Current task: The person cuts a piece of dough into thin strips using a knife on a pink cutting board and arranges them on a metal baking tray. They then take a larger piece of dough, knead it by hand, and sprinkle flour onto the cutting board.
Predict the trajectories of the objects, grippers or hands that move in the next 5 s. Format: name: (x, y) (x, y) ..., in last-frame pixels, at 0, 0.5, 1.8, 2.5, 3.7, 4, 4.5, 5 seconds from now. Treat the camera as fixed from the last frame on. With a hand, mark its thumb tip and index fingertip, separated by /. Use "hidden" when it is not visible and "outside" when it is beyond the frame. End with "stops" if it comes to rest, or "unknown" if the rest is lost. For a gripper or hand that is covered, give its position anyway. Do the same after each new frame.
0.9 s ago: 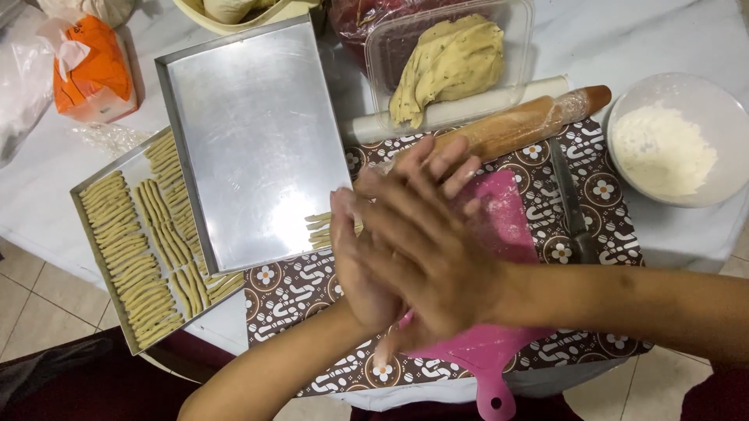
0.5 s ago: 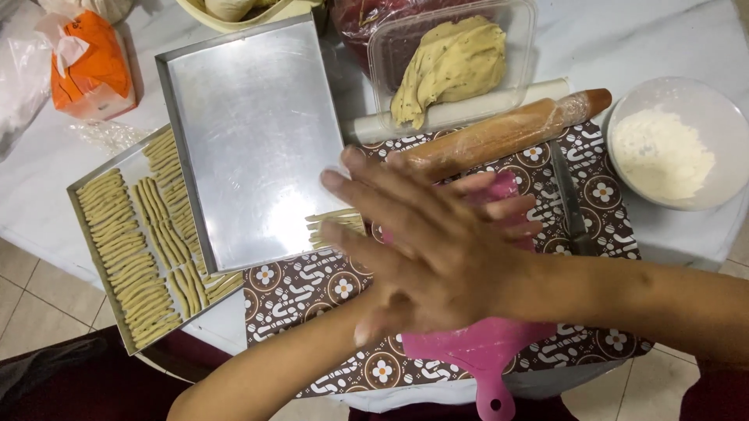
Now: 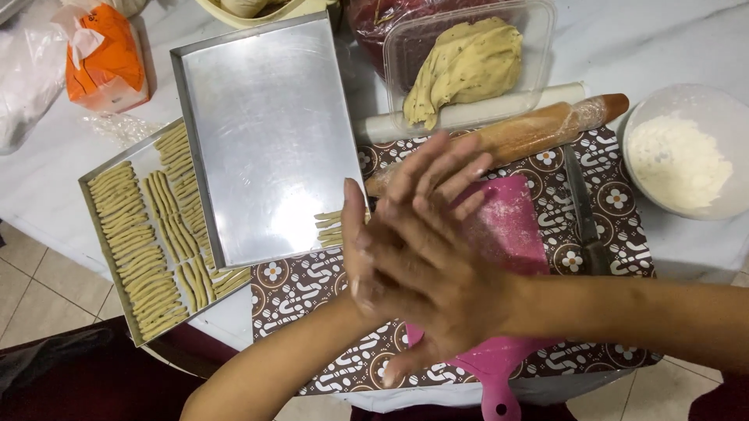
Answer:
left hand: (342, 173)/(441, 128) (414, 188)/(478, 152) (405, 187)/(479, 168) (352, 166)/(442, 123) (438, 249)/(467, 205) (391, 184)/(443, 131) (433, 224)/(473, 175) (399, 191)/(468, 150)
right hand: (391, 389)/(358, 287) (394, 299)/(349, 205) outside/(313, 322) (403, 397)/(352, 283) (402, 274)/(380, 178) (422, 273)/(398, 176) (411, 258)/(396, 156) (401, 401)/(362, 285)

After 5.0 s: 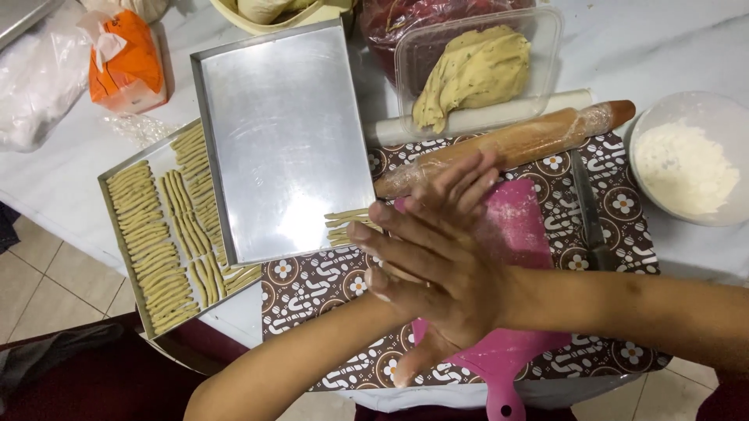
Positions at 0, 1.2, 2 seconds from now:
left hand: (409, 188)/(477, 150) (455, 177)/(419, 172) (414, 231)/(493, 187)
right hand: (407, 391)/(372, 275) (406, 334)/(374, 245) (399, 354)/(358, 248)

